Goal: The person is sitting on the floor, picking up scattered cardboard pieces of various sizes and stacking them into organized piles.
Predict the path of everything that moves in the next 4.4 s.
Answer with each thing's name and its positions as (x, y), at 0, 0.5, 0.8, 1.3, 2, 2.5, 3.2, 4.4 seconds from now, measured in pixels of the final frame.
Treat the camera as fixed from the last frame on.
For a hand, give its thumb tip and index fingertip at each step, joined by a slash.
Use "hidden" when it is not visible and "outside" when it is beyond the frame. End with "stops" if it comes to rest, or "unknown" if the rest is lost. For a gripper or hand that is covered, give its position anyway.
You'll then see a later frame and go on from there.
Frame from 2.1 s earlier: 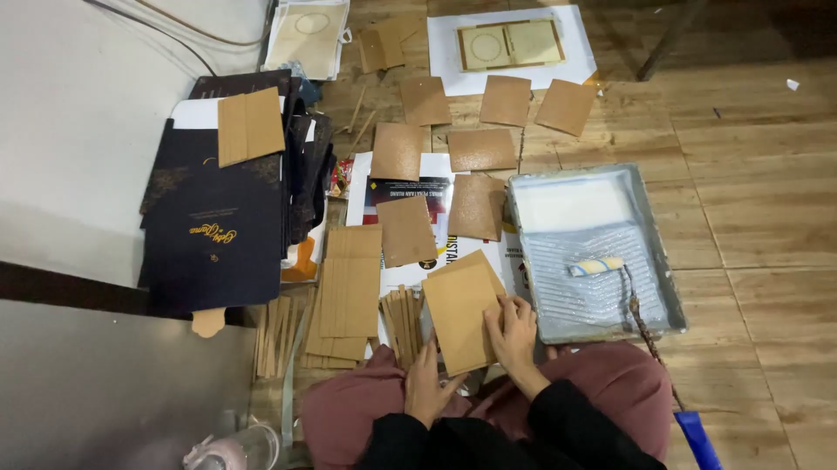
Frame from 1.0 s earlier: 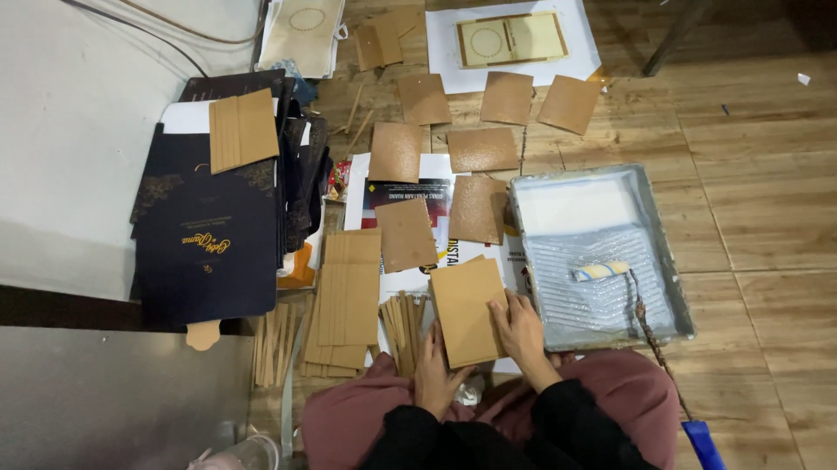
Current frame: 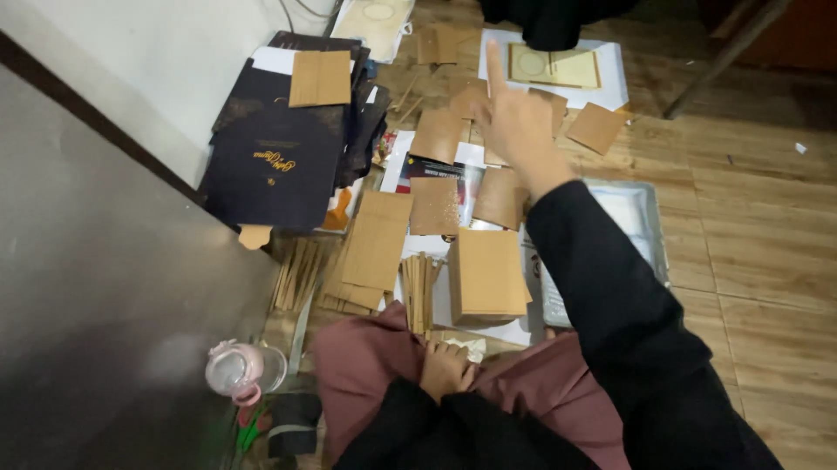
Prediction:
left hand: (475, 366)/(465, 353) (471, 363)/(462, 353) (468, 363)/(470, 343) (470, 362)/(464, 351) (462, 14)/(377, 11) (479, 51)/(434, 9) (456, 217)/(445, 176) (425, 110)/(401, 91)
right hand: (479, 104)/(499, 39) (465, 274)/(477, 238) (471, 275)/(478, 243) (477, 270)/(482, 241) (481, 271)/(484, 244) (481, 271)/(484, 244) (478, 271)/(481, 246) (471, 274)/(481, 242)

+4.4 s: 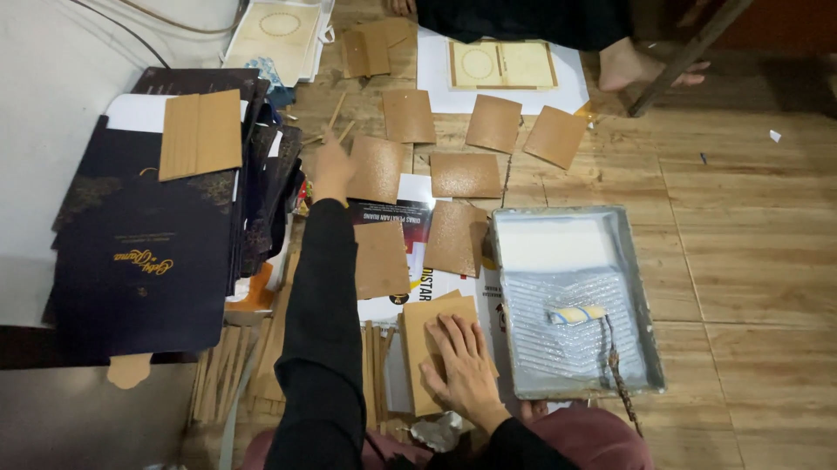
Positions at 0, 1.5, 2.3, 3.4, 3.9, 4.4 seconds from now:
left hand: (354, 149)/(321, 128) (372, 359)/(348, 312) (324, 395)/(290, 357) (330, 394)/(300, 356) stops

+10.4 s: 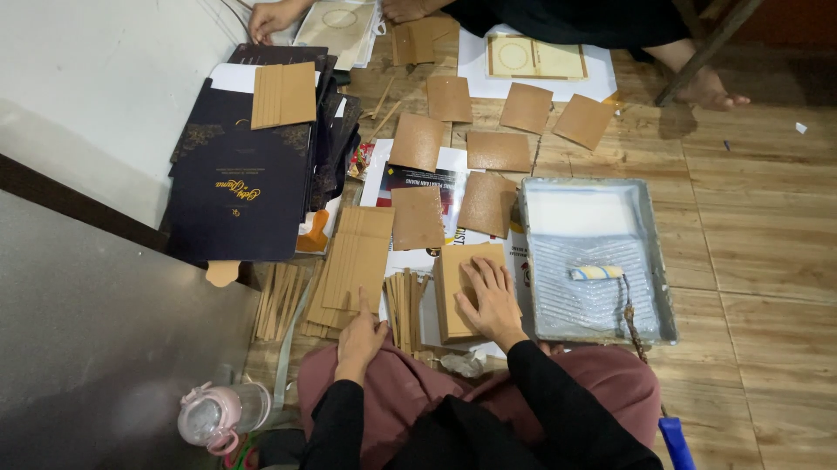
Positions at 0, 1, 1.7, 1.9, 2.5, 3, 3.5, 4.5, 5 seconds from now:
left hand: (383, 324)/(359, 289) (383, 324)/(362, 292) (385, 324)/(364, 293) (384, 325)/(363, 295) (386, 330)/(376, 311) (385, 331)/(377, 313) (385, 331)/(379, 314) (468, 310)/(437, 293) (460, 309)/(432, 299)
right hand: (457, 294)/(463, 265) (457, 294)/(464, 264) (458, 294)/(468, 263) (458, 296)/(467, 264) (460, 296)/(469, 265) (459, 295)/(468, 266) (461, 295)/(469, 266) (490, 307)/(503, 287) (499, 300)/(506, 284)

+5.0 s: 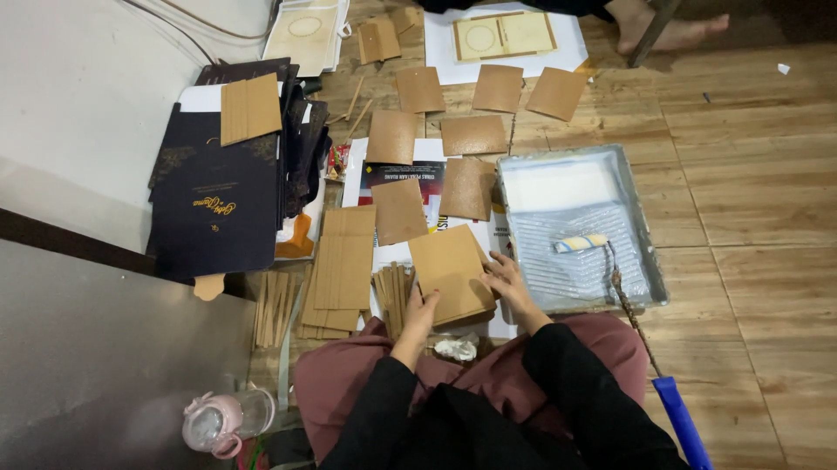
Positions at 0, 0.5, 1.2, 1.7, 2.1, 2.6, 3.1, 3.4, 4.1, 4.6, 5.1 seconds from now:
thick stack of tan cardboard rectangles: (452, 274) (449, 283) (475, 283) (467, 290) (465, 294) (458, 301) (455, 277) (456, 280) (465, 262) (459, 257) (462, 263)
left hand: (444, 287)/(418, 282) (441, 310)/(422, 296) (440, 316)/(426, 278) (439, 314)/(420, 287) (436, 316)/(424, 291) (433, 318)/(419, 289) (440, 317)/(418, 293) (427, 309)/(418, 293) (441, 343)/(426, 346) (435, 342)/(427, 342) (425, 271)/(416, 272)
right hand: (481, 274)/(489, 259) (460, 300)/(479, 264) (484, 306)/(488, 280) (478, 310)/(481, 292) (479, 309)/(486, 296) (466, 304)/(478, 303) (466, 308)/(481, 273) (473, 292)/(488, 274) (497, 272)/(507, 265) (490, 256)/(497, 246) (481, 275)/(497, 263)

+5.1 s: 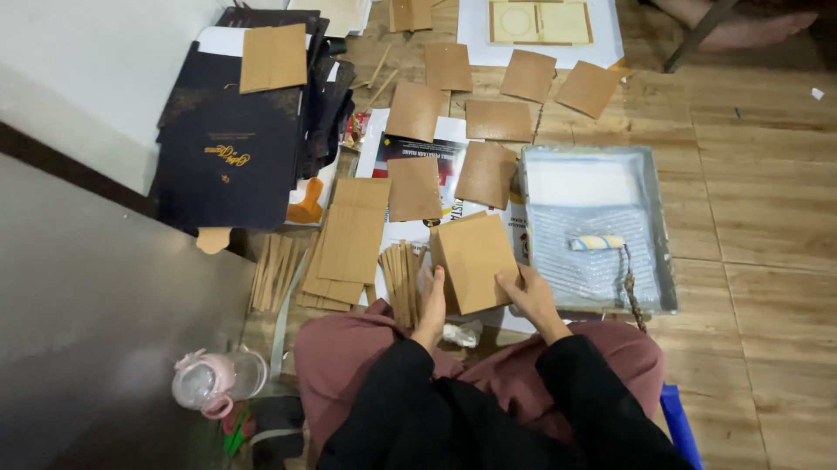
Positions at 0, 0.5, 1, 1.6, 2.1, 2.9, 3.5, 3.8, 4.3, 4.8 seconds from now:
thick stack of tan cardboard rectangles: (477, 264) (469, 273) (468, 271) (463, 278) (480, 281) (484, 279) (473, 268) stops
left hand: (440, 267)/(428, 267) (452, 273)/(431, 266) (448, 277)/(432, 270) (443, 282)/(427, 280) (462, 303)/(439, 267) (473, 295)/(444, 254) (459, 294)/(434, 258) (458, 287)/(427, 258) (445, 288)/(427, 276) (419, 277)/(390, 267)
right hand: (496, 279)/(512, 268) (495, 291)/(505, 283) (502, 281)/(505, 279) (488, 305)/(493, 288) (492, 306)/(496, 279) (486, 304)/(487, 290) (486, 301)/(499, 266) (492, 283)/(508, 267) (486, 282)/(496, 275) (491, 281)/(500, 275)

